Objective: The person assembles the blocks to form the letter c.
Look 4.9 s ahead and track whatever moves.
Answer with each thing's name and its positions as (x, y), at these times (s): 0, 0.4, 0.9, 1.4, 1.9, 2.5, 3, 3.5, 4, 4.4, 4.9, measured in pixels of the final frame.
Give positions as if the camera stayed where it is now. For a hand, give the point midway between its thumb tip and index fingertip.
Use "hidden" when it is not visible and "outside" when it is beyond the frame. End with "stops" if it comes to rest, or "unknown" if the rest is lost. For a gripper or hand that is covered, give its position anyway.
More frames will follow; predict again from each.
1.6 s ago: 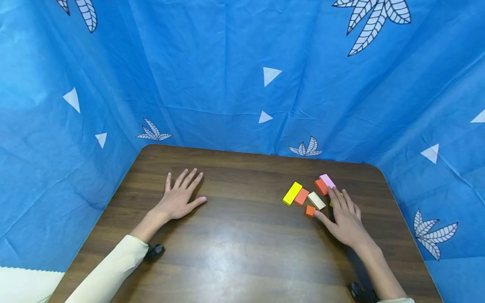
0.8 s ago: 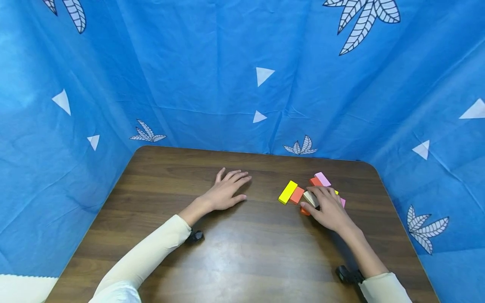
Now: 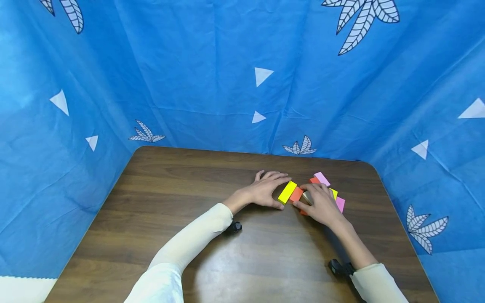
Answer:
long yellow block: (287, 192) (288, 192) (287, 192) (275, 189) (259, 187) (231, 184) (223, 185) stops
light orange rectangular block: (296, 194) (297, 195) (296, 194) (296, 192) (288, 187) (275, 182) (266, 180) (261, 177) stops
left hand: (288, 194) (292, 196) (291, 195) (280, 191) (262, 188) (234, 185) (226, 187) (223, 186) (223, 186) stops
right hand: (298, 196) (298, 197) (298, 197) (297, 193) (289, 189) (277, 184) (266, 182) (261, 178) stops

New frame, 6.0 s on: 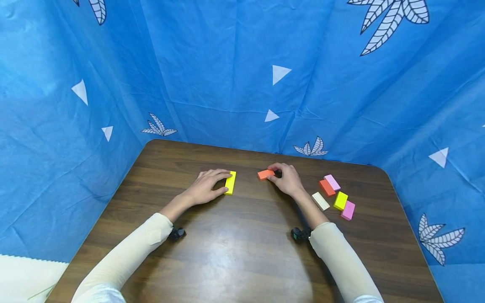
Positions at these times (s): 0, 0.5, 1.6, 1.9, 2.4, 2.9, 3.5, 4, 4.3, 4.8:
light orange rectangular block: (266, 174) (262, 172) (249, 169) (247, 169) (242, 167) stops
right hand: (268, 173) (264, 171) (251, 168) (248, 167) (244, 165) stops

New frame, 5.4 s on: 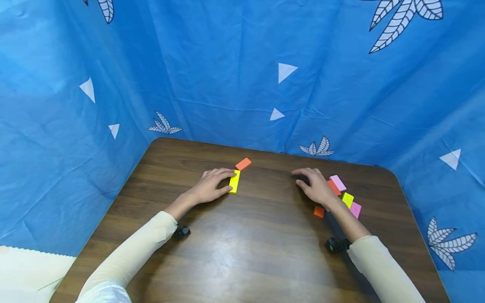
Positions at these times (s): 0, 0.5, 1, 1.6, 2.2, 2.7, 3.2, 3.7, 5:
cream rectangular block: (325, 202) (325, 202) (325, 201) (323, 200) (318, 195) (316, 193) (315, 190) (310, 186) (296, 178)
right hand: (295, 177) (326, 195) (330, 205) (327, 203) (322, 197) (319, 196) (317, 194) (312, 188) (298, 179)

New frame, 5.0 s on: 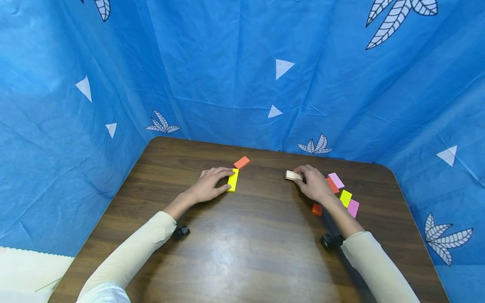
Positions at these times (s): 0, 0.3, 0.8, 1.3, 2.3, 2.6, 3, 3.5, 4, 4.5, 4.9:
cream rectangular block: (294, 176) (291, 175) (287, 172) (281, 169) (275, 165) (272, 162) (268, 161) (264, 159) (259, 158) stops
right hand: (296, 177) (294, 176) (288, 172) (284, 169) (276, 164) (273, 161) (269, 160) (264, 159) (259, 157) stops

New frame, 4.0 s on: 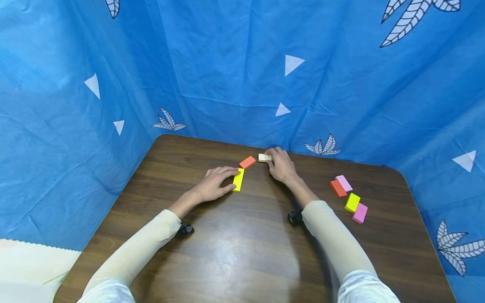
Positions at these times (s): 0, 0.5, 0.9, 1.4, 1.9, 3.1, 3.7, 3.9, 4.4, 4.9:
right hand: (266, 157) (263, 157) (263, 157) (263, 157) (262, 156) (326, 179) (343, 194) stops

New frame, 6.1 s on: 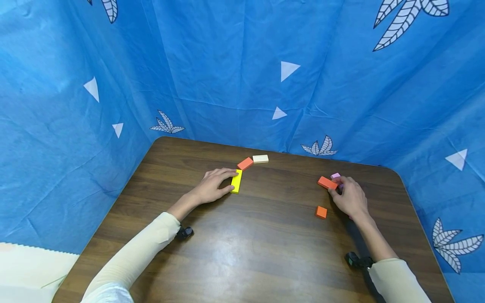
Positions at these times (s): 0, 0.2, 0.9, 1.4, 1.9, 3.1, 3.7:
red-orange rectangular block: (328, 183) (327, 183) (320, 181) (317, 178) (312, 176) (301, 168) (293, 165)
right hand: (335, 187) (334, 186) (326, 184) (322, 181) (318, 177) (306, 168) (298, 165)

